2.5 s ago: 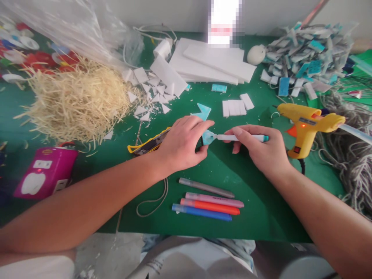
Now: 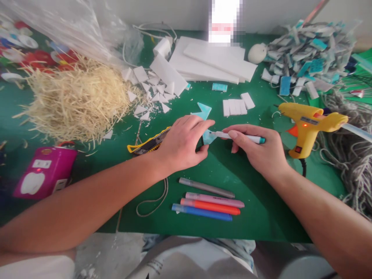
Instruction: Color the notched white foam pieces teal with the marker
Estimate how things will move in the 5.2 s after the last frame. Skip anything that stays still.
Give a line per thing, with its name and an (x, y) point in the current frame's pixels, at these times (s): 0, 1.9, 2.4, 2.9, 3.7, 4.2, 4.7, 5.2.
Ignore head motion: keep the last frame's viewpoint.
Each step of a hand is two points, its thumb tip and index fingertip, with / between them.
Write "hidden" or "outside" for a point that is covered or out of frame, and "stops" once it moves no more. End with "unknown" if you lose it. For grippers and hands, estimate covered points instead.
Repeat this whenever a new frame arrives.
white marker with teal end: (238, 136) (250, 132) (250, 133) (249, 132) (250, 135) stops
right hand: (227, 131)/(223, 134) (239, 120)/(234, 129) (238, 120)/(233, 129) (235, 122)/(232, 131) (233, 125)/(235, 133) stops

